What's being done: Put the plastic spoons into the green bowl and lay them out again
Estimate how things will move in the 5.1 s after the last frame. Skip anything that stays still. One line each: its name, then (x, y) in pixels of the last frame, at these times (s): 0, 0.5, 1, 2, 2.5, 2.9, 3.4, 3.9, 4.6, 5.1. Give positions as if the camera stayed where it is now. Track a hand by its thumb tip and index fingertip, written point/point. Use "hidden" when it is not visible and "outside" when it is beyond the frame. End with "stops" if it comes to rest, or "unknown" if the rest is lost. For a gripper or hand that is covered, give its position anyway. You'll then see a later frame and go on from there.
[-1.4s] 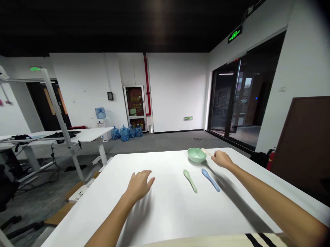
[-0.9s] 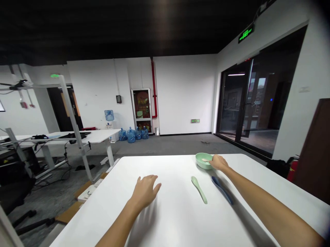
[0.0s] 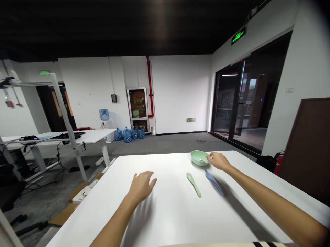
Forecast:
beige plastic spoon: (204, 161) (204, 161) (204, 161) (204, 161) (204, 161) (202, 159) (201, 159) (201, 151) (202, 176) (202, 180)
right hand: (207, 156)/(210, 157) (215, 169)/(217, 163) (216, 175)/(218, 169) (216, 175)/(218, 170) (209, 164)/(212, 163) (203, 156)/(207, 158) (202, 159)/(205, 158) (204, 154)/(207, 159) (203, 181)/(209, 188) (203, 187)/(209, 193)

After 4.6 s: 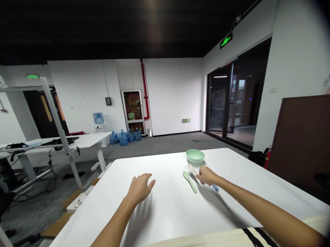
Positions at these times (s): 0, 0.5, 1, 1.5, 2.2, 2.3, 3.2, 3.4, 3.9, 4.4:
beige plastic spoon: (194, 172) (195, 175) (195, 177) stops
green plastic spoon: (190, 182) (190, 182) (190, 182) (190, 182) (187, 179) (187, 174) (220, 173) stops
right hand: (197, 177)/(203, 183) (198, 183)/(203, 188) (199, 185)/(202, 187) (194, 178)/(199, 181) (190, 183)/(190, 180) (190, 178)/(194, 180) (224, 177)/(226, 178) (224, 177)/(227, 179) (225, 179)/(227, 179) (217, 170)/(222, 173)

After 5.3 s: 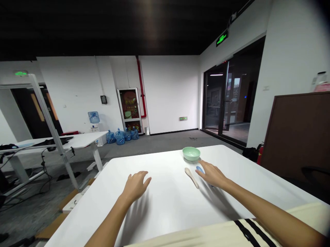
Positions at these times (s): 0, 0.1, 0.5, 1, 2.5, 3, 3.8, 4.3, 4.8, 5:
beige plastic spoon: (192, 178) (192, 178) (192, 178) (192, 178) (189, 153) (190, 154) (193, 157) stops
right hand: (197, 170)/(197, 162) (198, 170)/(198, 162) (198, 170)/(198, 165) (192, 172)/(197, 173) (190, 153)/(193, 153) (191, 153)/(194, 153) (198, 163)/(199, 158) (199, 168)/(199, 162) stops

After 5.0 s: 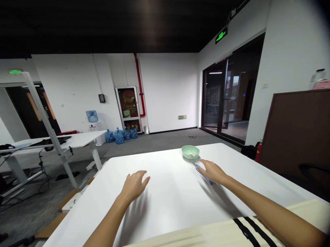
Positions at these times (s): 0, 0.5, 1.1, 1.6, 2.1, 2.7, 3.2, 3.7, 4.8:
beige plastic spoon: (193, 155) (193, 155) (189, 153) (188, 153) (187, 150) (195, 165) (196, 171) (196, 171) (196, 173)
blue plastic spoon: (205, 176) (205, 176) (205, 176) (205, 176) (205, 176) (205, 176) (205, 176) (205, 176) (201, 170)
right hand: (199, 167)/(198, 162) (194, 160)/(196, 159) (189, 152)/(193, 153) (189, 153)/(191, 154) (192, 154)/(195, 158) (200, 171)/(205, 176) (201, 177)/(204, 178) (201, 178)/(204, 179) (206, 174)/(207, 174)

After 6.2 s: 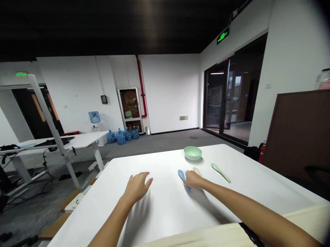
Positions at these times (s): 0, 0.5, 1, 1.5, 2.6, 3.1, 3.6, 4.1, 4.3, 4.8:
beige plastic spoon: (197, 172) (197, 172) (197, 172) (197, 172) (197, 172) (202, 176) (196, 151) (193, 151) stops
right hand: (188, 183)/(190, 186) (185, 180)/(190, 184) (193, 162)/(196, 160) (208, 166)/(208, 160) (202, 174)/(208, 176) (205, 181)/(206, 180) (200, 155)/(202, 157) (194, 152)/(197, 153) stops

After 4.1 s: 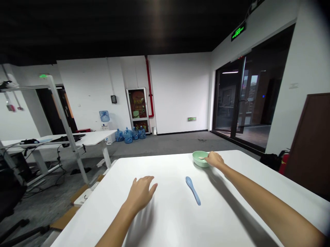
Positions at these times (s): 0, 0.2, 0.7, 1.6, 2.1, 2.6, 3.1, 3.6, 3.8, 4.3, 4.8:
beige plastic spoon: (204, 158) (203, 160) (204, 160) (208, 165) (208, 165) (208, 165) (205, 161) (203, 161) (203, 155) (224, 161) (228, 177)
right hand: (204, 158)/(208, 159) (204, 160)/(208, 160) (204, 159)/(208, 162) (216, 176)/(216, 169) (217, 178)/(217, 171) (212, 167)/(215, 167) (205, 159)/(210, 162) (204, 160)/(206, 161) (206, 157)/(208, 161) (228, 167)/(232, 171) (233, 183)/(236, 187)

